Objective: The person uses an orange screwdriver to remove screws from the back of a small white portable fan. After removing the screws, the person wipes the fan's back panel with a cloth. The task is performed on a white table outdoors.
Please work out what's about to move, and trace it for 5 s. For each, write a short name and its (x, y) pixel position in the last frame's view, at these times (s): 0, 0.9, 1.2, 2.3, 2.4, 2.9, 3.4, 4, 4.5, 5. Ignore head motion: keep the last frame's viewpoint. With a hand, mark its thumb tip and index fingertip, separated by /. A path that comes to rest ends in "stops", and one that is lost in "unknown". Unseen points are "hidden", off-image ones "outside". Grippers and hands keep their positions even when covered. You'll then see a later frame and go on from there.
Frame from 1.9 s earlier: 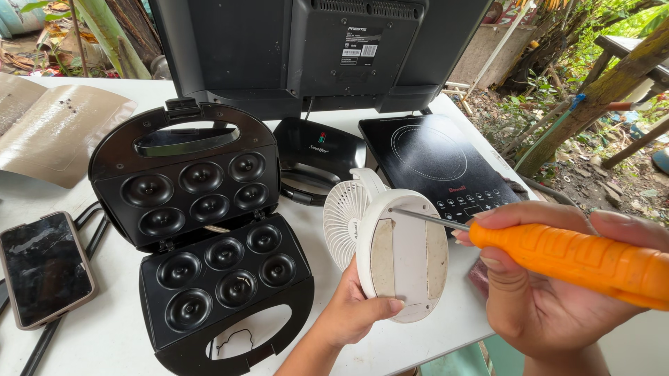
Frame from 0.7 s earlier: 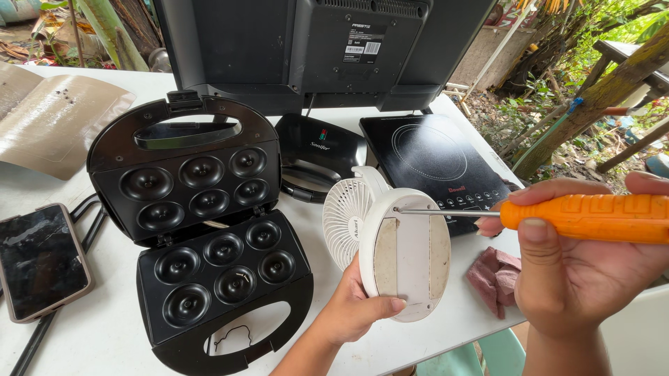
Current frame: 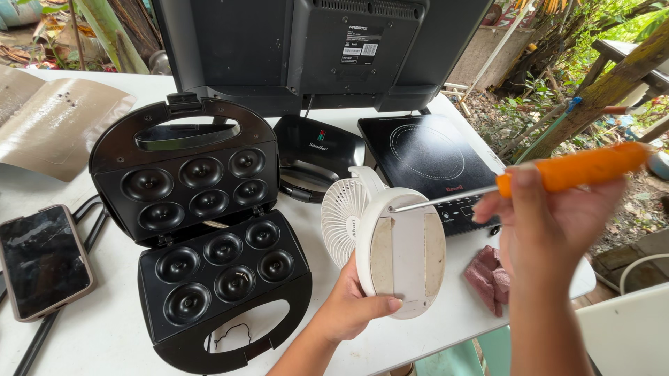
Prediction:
small white portable fan: (386, 241) (386, 243) (387, 243) (387, 243) (386, 243) (385, 243) (385, 243) (384, 242) (382, 239) (394, 221)
orange screwdriver: (533, 179) (553, 203) (554, 202) (553, 221) (551, 233) (539, 300) (534, 263) (522, 266) (504, 250) (508, 168)
left hand: (394, 302)/(393, 240) (395, 307)/(392, 241) (395, 307)/(392, 241) (397, 306)/(395, 243) (396, 307)/(393, 241) (396, 307)/(392, 242) (395, 307)/(390, 241) (398, 306)/(389, 239) (391, 302)/(383, 237) (382, 258)/(381, 193)
right hand: (522, 175)/(573, 163) (544, 199)/(618, 192) (547, 198)/(617, 191) (535, 223)/(624, 207) (532, 237)/(624, 221) (506, 295)/(546, 263) (495, 249)/(621, 243) (512, 281)/(530, 252) (498, 268)/(580, 242) (475, 166)/(562, 116)

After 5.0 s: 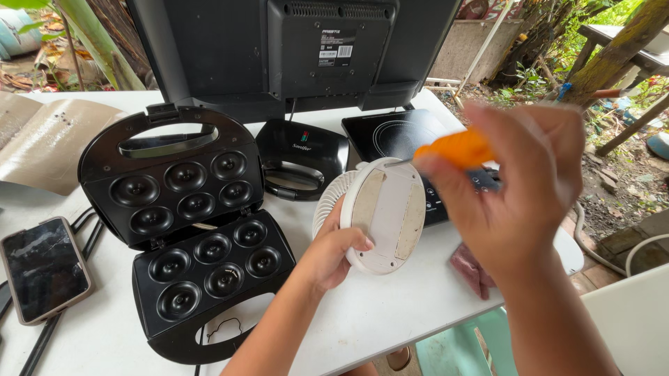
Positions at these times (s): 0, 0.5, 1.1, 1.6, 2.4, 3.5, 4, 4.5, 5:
small white portable fan: (374, 213) (382, 166) (342, 124) (360, 135) (362, 147) (367, 153) (372, 157) (371, 154) (366, 156)
orange screwdriver: (450, 151) (537, 128) (493, 178) (545, 175) (505, 135) (495, 125) (509, 112) (518, 111) (517, 109)
left hand: (362, 247)/(363, 188) (374, 216)/(372, 146) (358, 197)/(358, 131) (373, 206)/(376, 141) (376, 203)/(368, 134) (373, 204)/(368, 135) (378, 206)/(372, 138) stops
right hand: (425, 152)/(483, 101) (526, 131)/(623, 93) (524, 210)/(553, 173) (548, 189)/(603, 162) (514, 157)/(583, 102) (483, 132)/(557, 85) (513, 118)/(589, 66) (511, 120)/(584, 69) (521, 121)/(578, 70)

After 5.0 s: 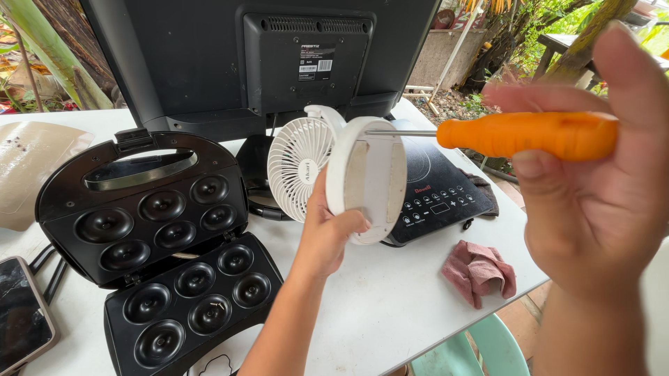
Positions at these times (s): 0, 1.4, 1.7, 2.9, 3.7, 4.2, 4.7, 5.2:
small white portable fan: (345, 174) (348, 179) (347, 177) (344, 175) (334, 174) (337, 174) (345, 172) (329, 162)
orange screwdriver: (494, 135) (500, 134) (498, 137) (511, 144) (485, 139) (502, 146) (552, 193) (385, 254)
left hand: (361, 227)/(349, 155) (360, 228)/(352, 159) (361, 229)/(350, 157) (356, 229)/(348, 156) (346, 224)/(336, 155) (349, 226)/(340, 156) (345, 230)/(346, 160) (325, 218)/(312, 148)
right hand: (500, 149)/(553, 94) (485, 149)/(589, 87) (493, 132)/(568, 94) (493, 152)/(577, 122) (491, 170)/(550, 120) (482, 164)/(564, 133) (609, 207)/(615, 202) (384, 266)/(391, 268)

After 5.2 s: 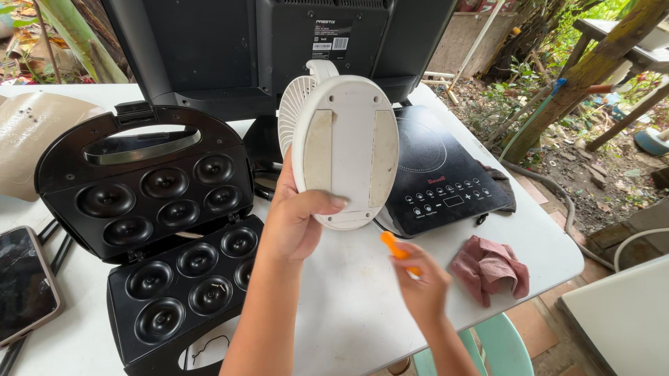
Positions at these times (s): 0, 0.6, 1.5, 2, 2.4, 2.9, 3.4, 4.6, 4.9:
small white portable fan: (341, 146) (389, 161) (353, 150) (346, 155) (354, 161) (332, 158) (313, 155) (320, 152) (328, 157)
orange screwdriver: (395, 248) (359, 262) stops
small metal screw: hidden hidden hidden hidden (420, 214) (394, 201) hidden hidden hidden
left hand: (334, 206)/(323, 131) (427, 229)/(387, 154) (340, 202)/(330, 142) (342, 185)/(330, 136) (357, 184)/(340, 142) (342, 179)/(322, 142) (328, 180)/(304, 141) (329, 173)/(303, 137) (345, 175)/(317, 143)
right hand: (392, 257)/(399, 260) (288, 275)/(289, 268) (229, 293)/(234, 294) (417, 232)/(416, 218) (424, 222)/(427, 210) (403, 209)/(403, 200) (291, 277)/(285, 266) (423, 216)/(427, 207) (377, 217)/(371, 206)

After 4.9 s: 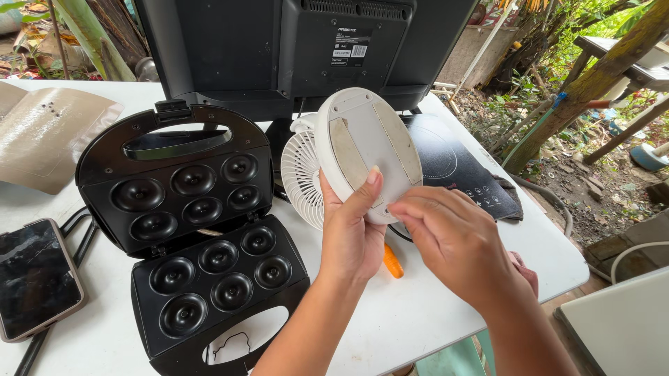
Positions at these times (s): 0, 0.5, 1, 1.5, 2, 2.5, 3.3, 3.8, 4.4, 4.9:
small white portable fan: (355, 159) (349, 161) (352, 157) (351, 151) (353, 154) (351, 155) (345, 149) stops
orange screwdriver: (390, 258) (390, 258) (390, 258) (405, 250) (597, 240) (599, 236) (626, 225) (654, 234) (606, 231) (597, 238)
left hand: (373, 176)/(343, 145) (367, 173)/(337, 145) (362, 174)/(328, 140) (365, 194)/(332, 137) (368, 207)/(331, 139) (367, 208)/(332, 140) (359, 201)/(319, 135) (365, 202)/(331, 135) (364, 200)/(325, 135) (363, 203)/(324, 135)
right hand: (402, 216)/(399, 205) (393, 204)/(393, 200) (445, 226)/(448, 214) (403, 257)/(416, 244) (623, 275)/(634, 240) (599, 266)/(608, 232) (543, 235)/(634, 213) (506, 224)/(623, 210) (520, 228)/(638, 212) (495, 236)/(619, 214)

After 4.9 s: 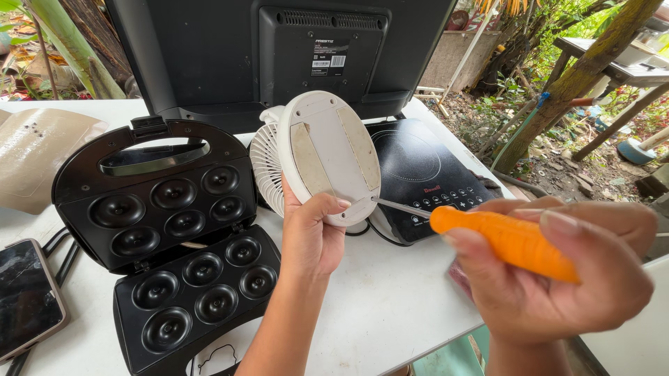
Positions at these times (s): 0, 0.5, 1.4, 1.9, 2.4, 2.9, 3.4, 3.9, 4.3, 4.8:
small white portable fan: (320, 159) (321, 160) (335, 166) (338, 167) (340, 168) (339, 169) (343, 170) (345, 169) (341, 171) (339, 168)
orange screwdriver: (481, 230) (479, 229) (492, 224) (496, 229) (497, 225) (510, 228) (498, 237) (507, 250) (492, 260) (497, 266)
left hand: (339, 209)/(301, 145) (342, 210)/(303, 146) (351, 213)/(318, 150) (350, 212)/(320, 150) (352, 213)/(325, 151) (353, 216)/(325, 153) (356, 218)/(330, 152) (357, 221)/(332, 149) (352, 219)/(329, 151) (351, 218)/(327, 150)
right hand: (458, 236)/(557, 209) (459, 222)/(567, 207) (489, 246)/(569, 196) (473, 242)/(565, 203) (479, 245)/(550, 215) (490, 224)/(603, 206) (482, 248)/(565, 224) (501, 264)/(577, 246) (500, 289)/(548, 267) (479, 262)/(564, 246)

